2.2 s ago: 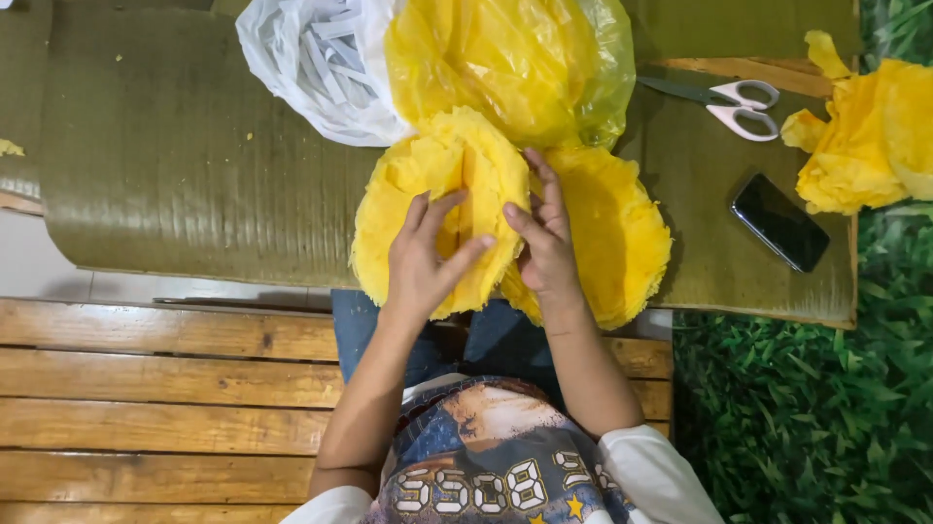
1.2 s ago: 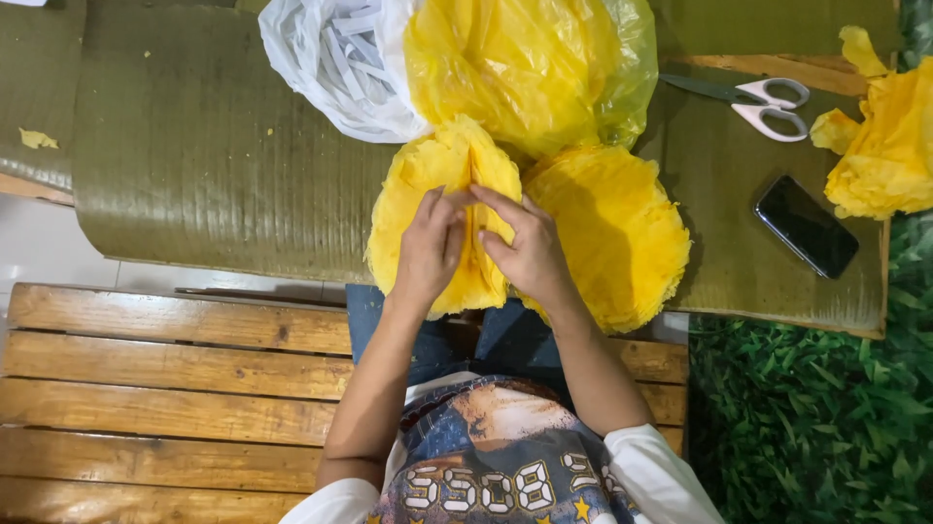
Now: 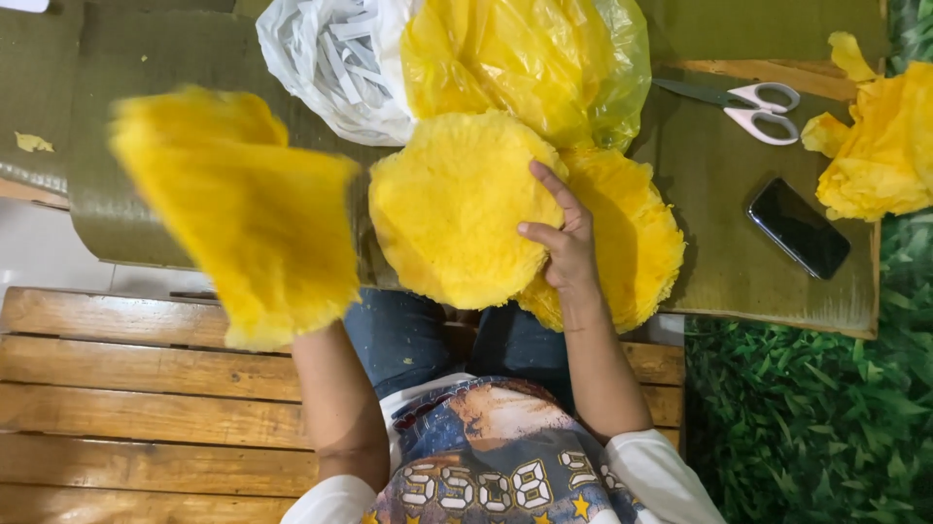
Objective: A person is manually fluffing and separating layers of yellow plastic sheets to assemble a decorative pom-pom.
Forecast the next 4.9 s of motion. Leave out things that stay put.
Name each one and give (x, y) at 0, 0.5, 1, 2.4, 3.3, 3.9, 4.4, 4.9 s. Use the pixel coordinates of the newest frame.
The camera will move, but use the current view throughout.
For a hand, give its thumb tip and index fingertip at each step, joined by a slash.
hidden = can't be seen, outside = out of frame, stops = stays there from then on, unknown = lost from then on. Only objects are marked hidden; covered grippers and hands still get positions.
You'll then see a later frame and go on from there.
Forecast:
stack of round yellow sheets: (461, 208) (459, 212) (450, 211) (456, 218) (453, 219) (462, 220) (443, 214) (454, 218)
left hand: (363, 221)/(326, 156) (461, 234)/(484, 212) (474, 229)/(469, 216) (484, 233)/(476, 228) (459, 228)/(475, 207) (443, 245)/(451, 191) (282, 244)/(222, 173) (460, 223)/(466, 192)
right hand: (526, 225)/(548, 164) (524, 226)/(533, 157) (500, 226)/(506, 167) (490, 220)/(488, 222) (495, 233)/(483, 206) (509, 239)/(496, 187) (527, 227)/(534, 172) (519, 207)/(523, 162)

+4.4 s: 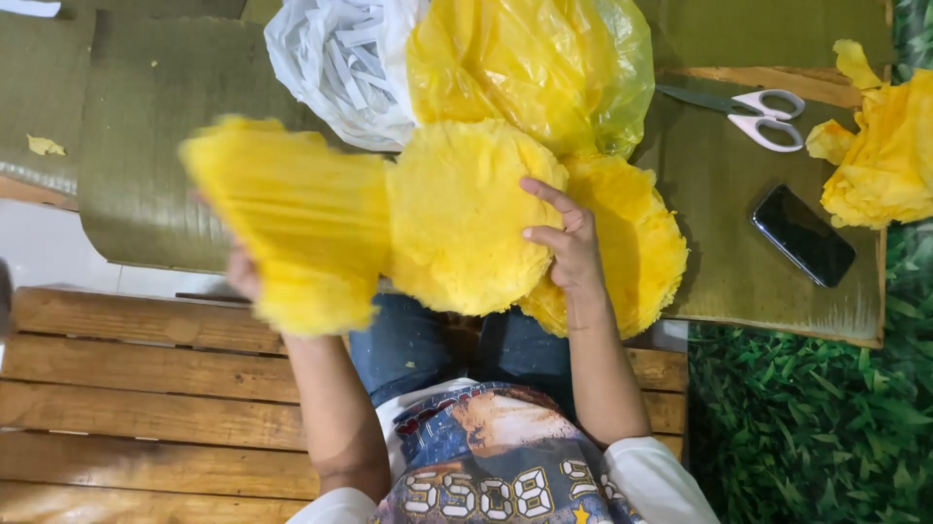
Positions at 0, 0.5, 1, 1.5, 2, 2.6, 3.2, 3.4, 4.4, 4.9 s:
left hand: (286, 247)/(228, 176) (462, 227)/(468, 197) (494, 242)/(457, 197) (447, 240)/(447, 172) (428, 246)/(420, 190) (320, 242)/(283, 178) (463, 232)/(477, 211) (509, 248)/(464, 208) (465, 220)/(459, 223) (460, 222)/(456, 216)
right hand: (528, 232)/(536, 178) (520, 212)/(525, 168) (493, 225)/(490, 189) (496, 224)/(470, 209) (503, 246)/(505, 183) (538, 230)/(555, 174) (519, 212)/(528, 166) (501, 208)/(496, 188) (474, 228)/(477, 187) (489, 241)/(473, 206)

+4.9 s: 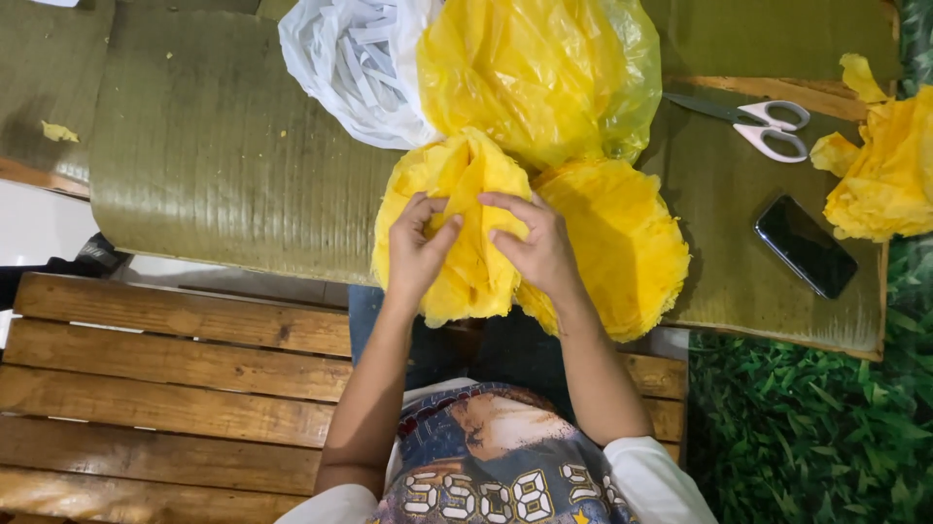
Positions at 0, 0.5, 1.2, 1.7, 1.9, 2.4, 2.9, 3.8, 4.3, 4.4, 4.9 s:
stack of round yellow sheets: (455, 224) (454, 225) (461, 228) (467, 227) (462, 228) (437, 221) (485, 215) (466, 223) stops
left hand: (466, 218)/(462, 212) (445, 220)/(444, 205) (450, 210)/(451, 199) (414, 230)/(426, 196) (440, 240)/(451, 199) (290, 233)/(233, 163) (361, 202)/(332, 158) (477, 236)/(476, 239) (458, 251)/(494, 212) (478, 247)/(485, 204) (393, 246)/(371, 179)
right hand: (493, 238)/(480, 202) (513, 243)/(488, 227) (511, 242)/(491, 213) (520, 236)/(502, 193) (512, 240)/(501, 192) (538, 231)/(555, 179) (547, 220)/(564, 170) (506, 238)/(520, 179) (509, 233)/(503, 191) (507, 237)/(496, 199) (534, 237)/(546, 177)

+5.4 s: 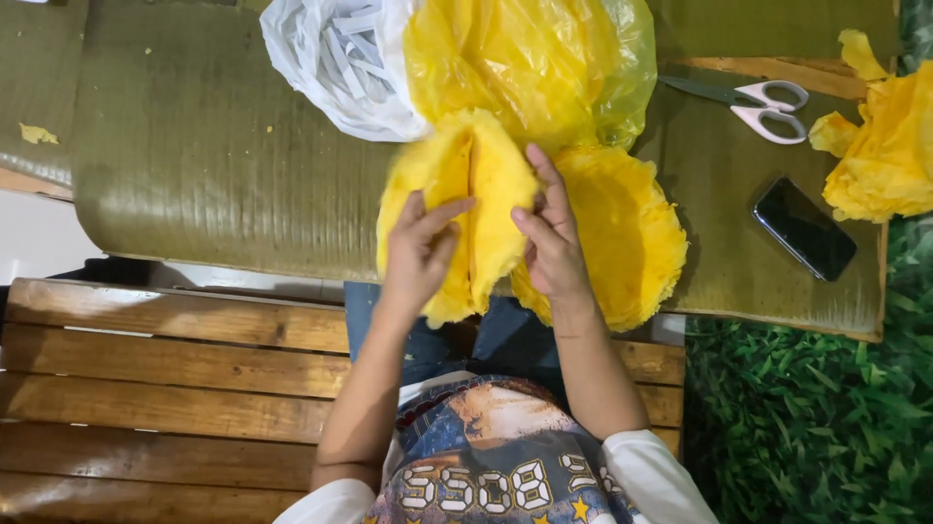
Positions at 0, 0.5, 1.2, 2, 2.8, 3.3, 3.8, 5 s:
left hand: (446, 230)/(468, 206) (490, 249)/(456, 205) (435, 212)/(435, 213) (459, 226)/(472, 209) (318, 214)/(277, 161) (509, 245)/(470, 194) (459, 219)/(456, 216) (450, 227)/(432, 168)
right hand: (517, 214)/(537, 154) (503, 210)/(496, 176) (487, 215)/(478, 181) (483, 241)/(486, 176) (530, 217)/(548, 155) (517, 212)/(512, 179) (500, 225)/(521, 161) (495, 237)/(481, 186)

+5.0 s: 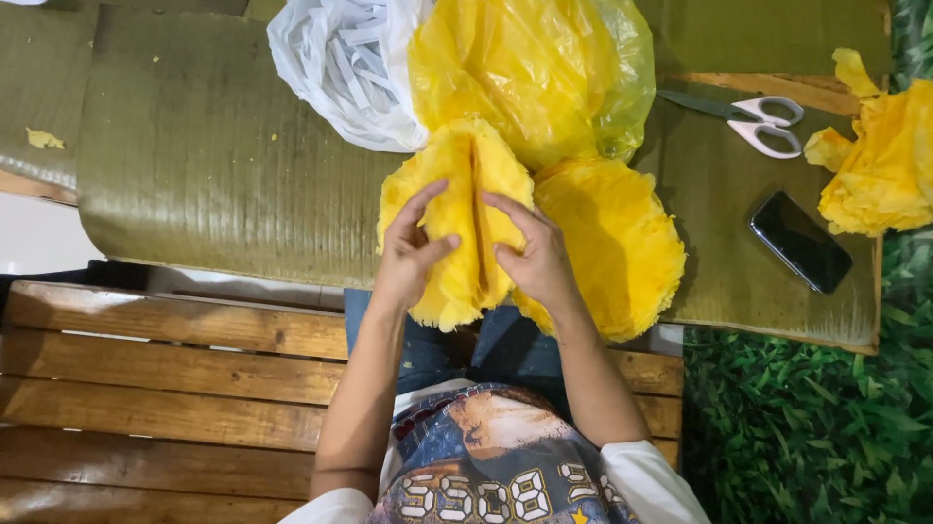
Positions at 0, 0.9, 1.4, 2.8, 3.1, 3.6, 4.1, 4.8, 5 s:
stack of round yellow sheets: (456, 223) (434, 220) (460, 221) (447, 221) (450, 220) (445, 221) (454, 218) (474, 207) (458, 205)
left hand: (452, 238)/(435, 180) (386, 236)/(382, 162) (326, 217)/(285, 169) (434, 221)/(420, 232) (429, 219)/(429, 225) (465, 265)/(477, 218) (435, 257)/(447, 193) (339, 222)/(316, 167) (433, 235)/(446, 193)
right hand: (496, 248)/(483, 198) (511, 250)/(495, 200) (506, 244)/(517, 183) (509, 215)/(492, 199) (488, 243)/(489, 198) (478, 260)/(478, 195) (500, 255)/(493, 185) (521, 237)/(539, 173) (524, 219)/(548, 159)

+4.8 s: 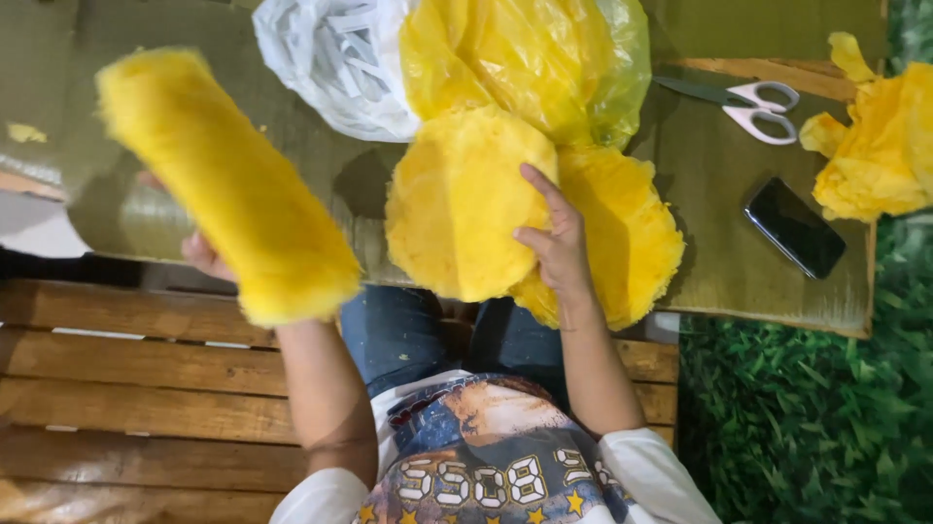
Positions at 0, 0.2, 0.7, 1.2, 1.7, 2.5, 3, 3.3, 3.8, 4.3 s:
stack of round yellow sheets: (469, 202) (453, 200) (449, 208) (445, 210) (444, 210) (451, 212) (465, 209) (436, 204) (453, 205) (445, 204)
left hand: (331, 220)/(306, 163) (428, 232)/(440, 188) (503, 253)/(476, 214) (486, 229)/(474, 213) (474, 222)/(472, 221) (468, 244)/(483, 213) (422, 246)/(421, 179) (347, 215)/(327, 144) (455, 233)/(475, 196) (492, 234)/(475, 202)
right hand: (518, 232)/(535, 166) (521, 214)/(544, 152) (515, 208)/(511, 185) (490, 230)/(498, 185) (483, 220)/(507, 165) (481, 244)/(478, 201) (511, 242)/(515, 172) (523, 229)/(536, 164) (511, 217)/(538, 155) (510, 202)/(503, 195)

